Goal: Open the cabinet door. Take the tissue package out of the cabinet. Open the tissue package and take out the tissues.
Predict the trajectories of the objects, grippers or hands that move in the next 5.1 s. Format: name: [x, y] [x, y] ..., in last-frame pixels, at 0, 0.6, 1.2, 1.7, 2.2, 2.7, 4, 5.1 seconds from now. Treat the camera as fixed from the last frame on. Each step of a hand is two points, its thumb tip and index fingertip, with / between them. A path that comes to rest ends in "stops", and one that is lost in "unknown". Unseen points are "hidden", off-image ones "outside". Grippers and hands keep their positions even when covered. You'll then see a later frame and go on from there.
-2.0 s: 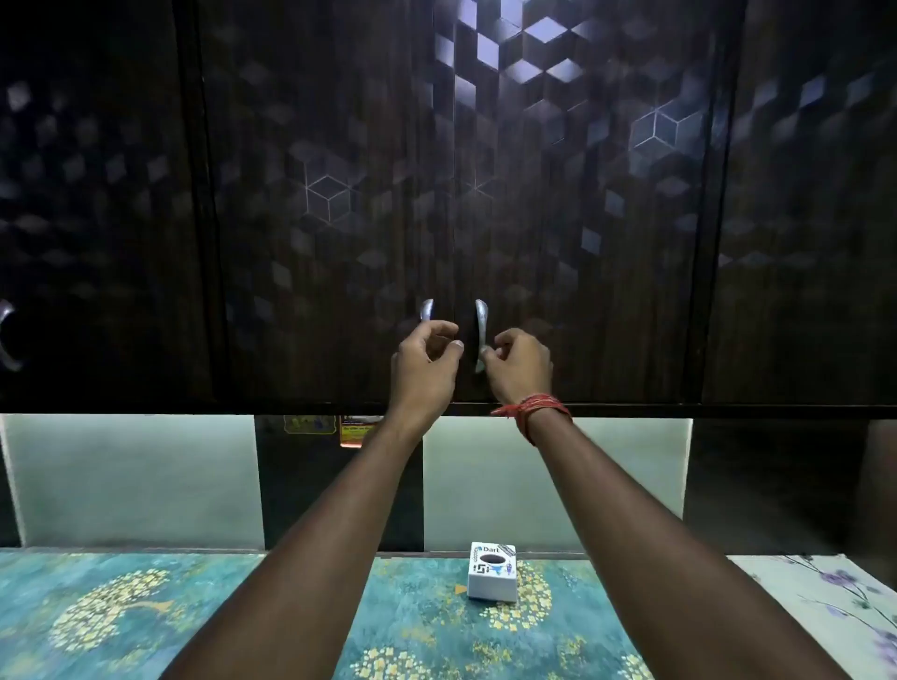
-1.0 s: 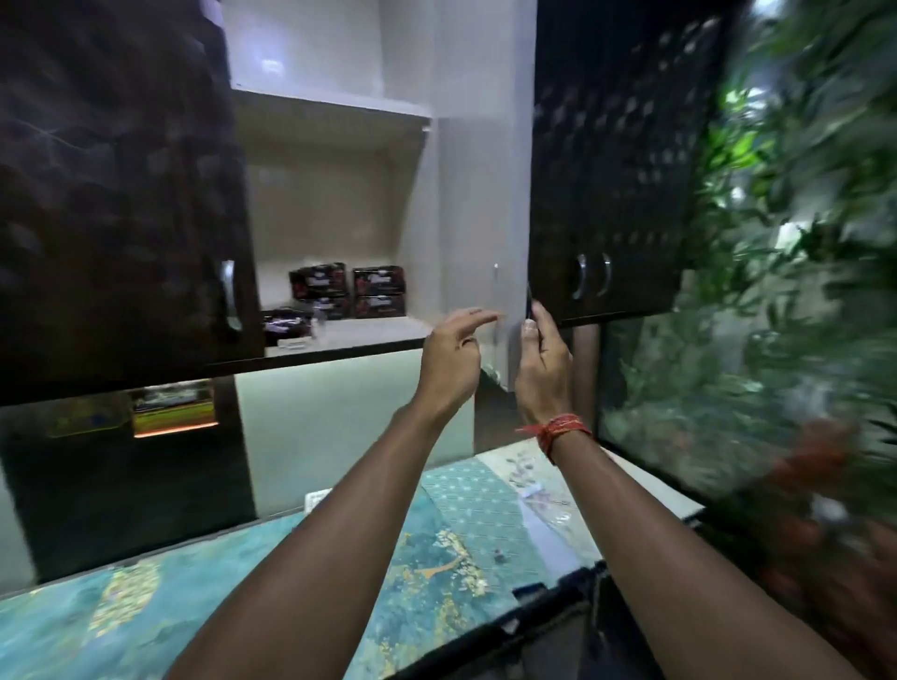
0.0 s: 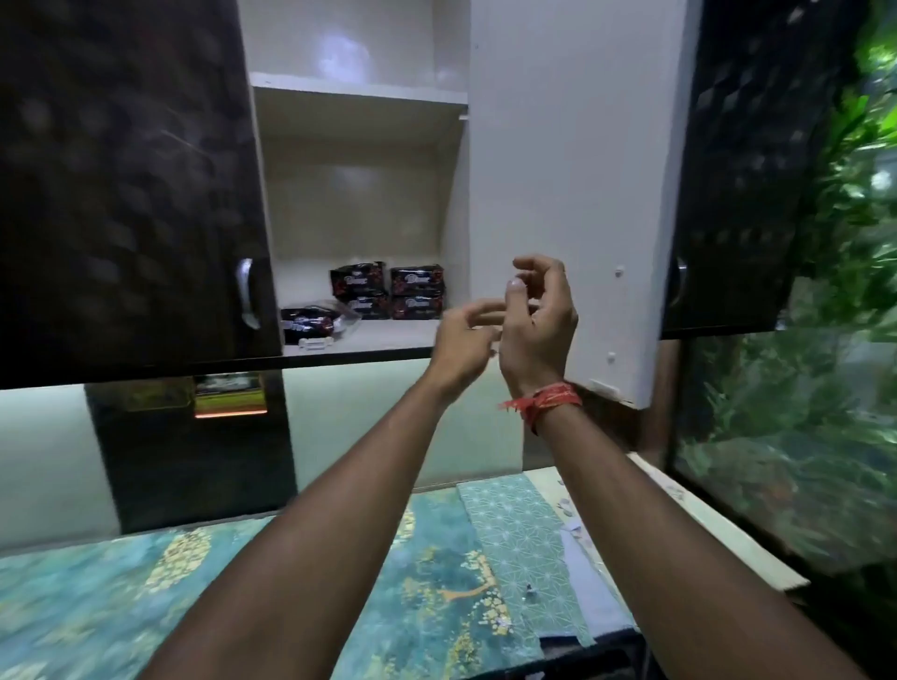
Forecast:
dark cabinet door with white inside, left-hinged: [140, 185] [118, 191] [39, 192] outside outside outside outside hidden
clear and black Dove tissue wrapper: [311, 324] [311, 324] [311, 324] [311, 324] [311, 324] hidden [247, 349] [274, 538]
stack of white tissues: hidden hidden hidden hidden hidden hidden [266, 329] [291, 558]
left hand: [499, 327]/[513, 312] [249, 296]/[252, 287] [123, 314]/[141, 309] outside outside [128, 299]/[139, 290] [229, 384]/[197, 349] [269, 592]/[281, 566]
right hand: [519, 282]/[515, 265] [282, 306]/[276, 298] [199, 326]/[173, 329] outside outside [210, 309]/[220, 291] [287, 355]/[316, 335] [291, 526]/[291, 513]

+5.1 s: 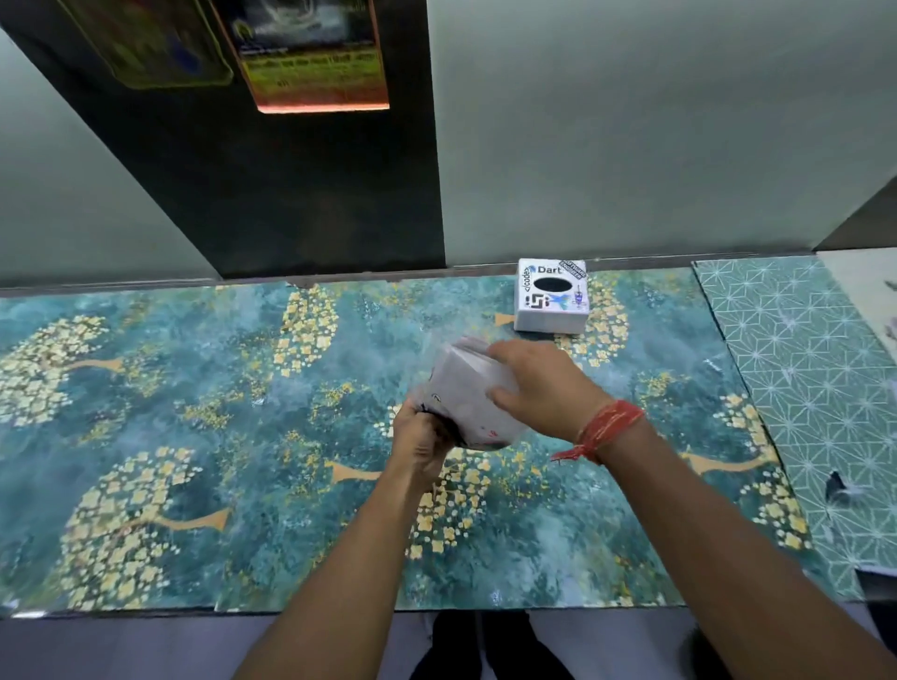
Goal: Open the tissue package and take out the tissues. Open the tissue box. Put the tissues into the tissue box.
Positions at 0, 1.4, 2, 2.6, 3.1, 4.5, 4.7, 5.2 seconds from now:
clear and black Dove tissue wrapper: [460, 402] [415, 401] [442, 437] stops
stack of white tissues: [469, 393] [452, 381] [461, 405] stops
white tissue box with stickers and oval slot: [551, 294] [551, 294] [549, 292] [518, 345] [502, 351] [509, 374] [514, 401] [506, 475]
square tissue box lid with four black feet: hidden hidden hidden [480, 358] [455, 361] [390, 406] [372, 412] [372, 412]
left hand: [447, 441]/[456, 403] [410, 404]/[397, 408] [483, 344]/[479, 327] [505, 347]/[487, 329] [460, 339]/[469, 348] [363, 401]/[363, 413] [442, 398]/[437, 392] [472, 489]/[466, 465]
right hand: [489, 388]/[479, 352] [480, 381]/[490, 379] [553, 321]/[540, 289] [539, 331]/[531, 319] [524, 333]/[514, 326] [556, 370]/[530, 371] [553, 399]/[528, 396] [555, 462]/[543, 468]

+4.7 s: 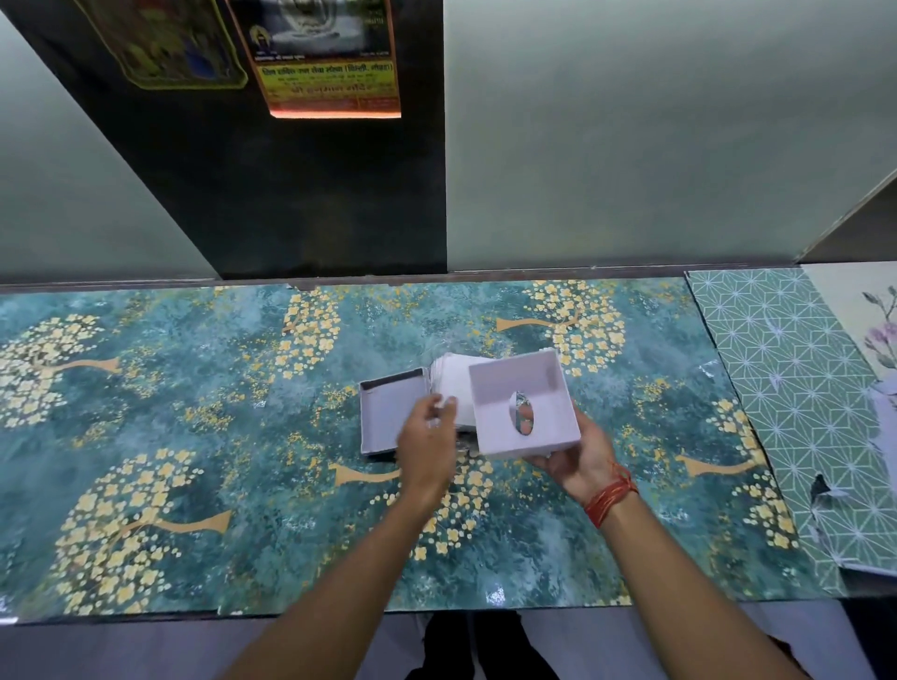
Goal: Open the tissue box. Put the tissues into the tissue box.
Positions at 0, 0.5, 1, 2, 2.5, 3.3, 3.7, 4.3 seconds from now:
stack of white tissues: [451, 381] [451, 381] [483, 385] [502, 352] [500, 374] [504, 414] [502, 411] [508, 468]
white tissue box with stickers and oval slot: [523, 405] [518, 478] [511, 501] stops
left hand: [449, 402]/[443, 395] [477, 491]/[471, 467] [460, 370]/[445, 372] [482, 358]/[487, 353] [477, 362]/[495, 353] [490, 380]/[497, 384] [487, 382]/[497, 388] [487, 451]/[481, 447]
right hand: [556, 403]/[532, 400] [556, 465]/[544, 471] [496, 396]/[514, 405] [506, 362]/[515, 348] [508, 356]/[513, 340] [515, 378]/[517, 362] [520, 372]/[535, 348] [529, 443]/[540, 431]

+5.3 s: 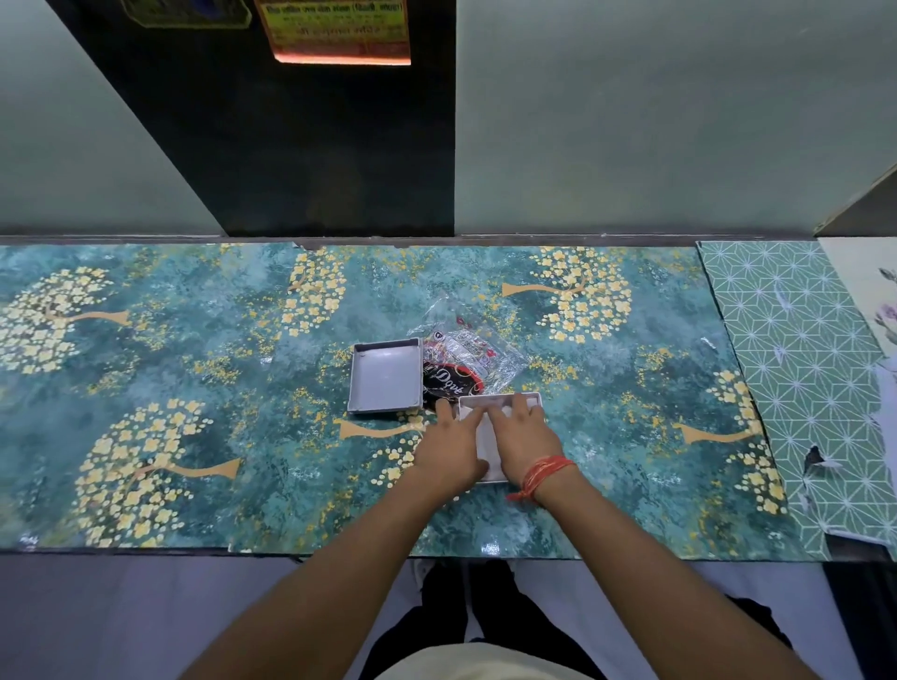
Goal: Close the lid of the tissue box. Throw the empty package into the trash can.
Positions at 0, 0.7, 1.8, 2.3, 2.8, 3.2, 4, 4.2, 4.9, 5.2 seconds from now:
white tissue box with stickers and oval slot: [500, 439] [500, 439] [500, 439] [500, 439] [506, 482] [508, 460] [515, 345] [509, 342] [508, 252] [506, 253]
square tissue box lid with four black feet: [385, 376] [385, 338] [500, 425] [502, 434] [504, 437] [505, 437] hidden hidden hidden hidden
left hand: [481, 463]/[481, 409] [400, 339]/[393, 364] [475, 442]/[467, 453] [470, 456]/[460, 464] [471, 458]/[466, 454] [483, 465]/[481, 430] [475, 361]/[470, 353] [463, 324]/[474, 327] [482, 265]/[483, 254] [463, 299]/[444, 302]
right hand: [502, 452]/[494, 408] [459, 355]/[457, 351] [535, 413]/[528, 393] [538, 420]/[533, 401] [535, 425]/[538, 408] [534, 464]/[531, 419] [526, 366]/[564, 340] [528, 350]/[531, 342] [527, 250]/[531, 251] [551, 308]/[569, 306]

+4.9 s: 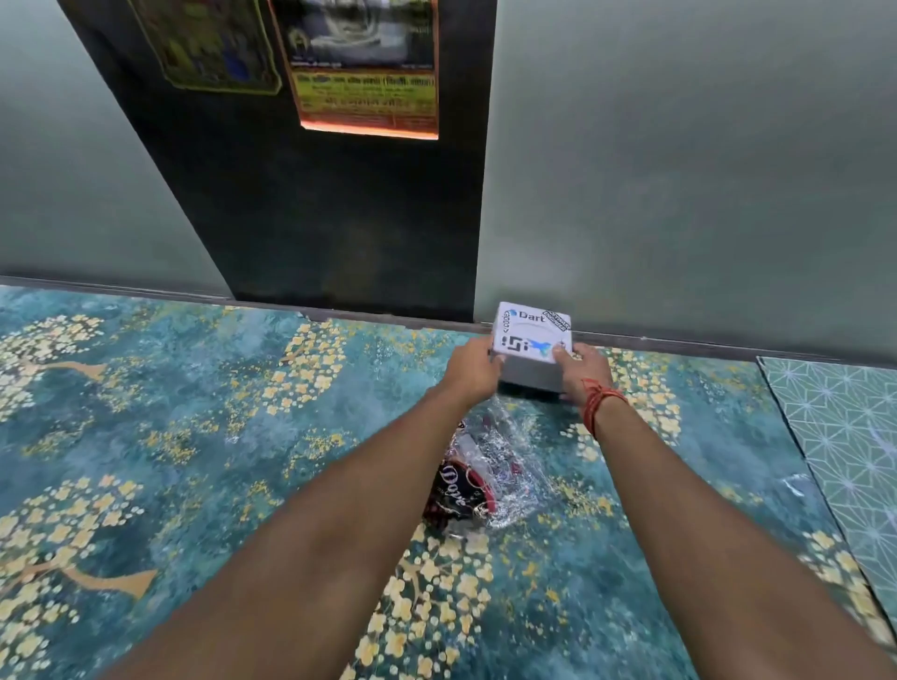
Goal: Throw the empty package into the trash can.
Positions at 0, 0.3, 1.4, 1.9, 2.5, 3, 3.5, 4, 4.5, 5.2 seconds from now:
clear and black Dove tissue wrapper: [481, 474] [481, 474] [483, 496] [506, 512] [525, 528] [513, 489] [511, 504] outside outside outside
left hand: [499, 356]/[501, 344] [472, 394]/[451, 394] [419, 473]/[417, 464] [446, 505]/[460, 464] [411, 426]/[428, 473] [510, 494]/[502, 476] [488, 510]/[504, 502] [575, 657]/[587, 678] outside outside
right hand: [554, 344]/[558, 346] [581, 418]/[603, 417] [542, 498]/[542, 477] [562, 483]/[563, 466] [574, 497]/[588, 498] [540, 466]/[536, 467] [537, 528]/[529, 478] outside outside outside

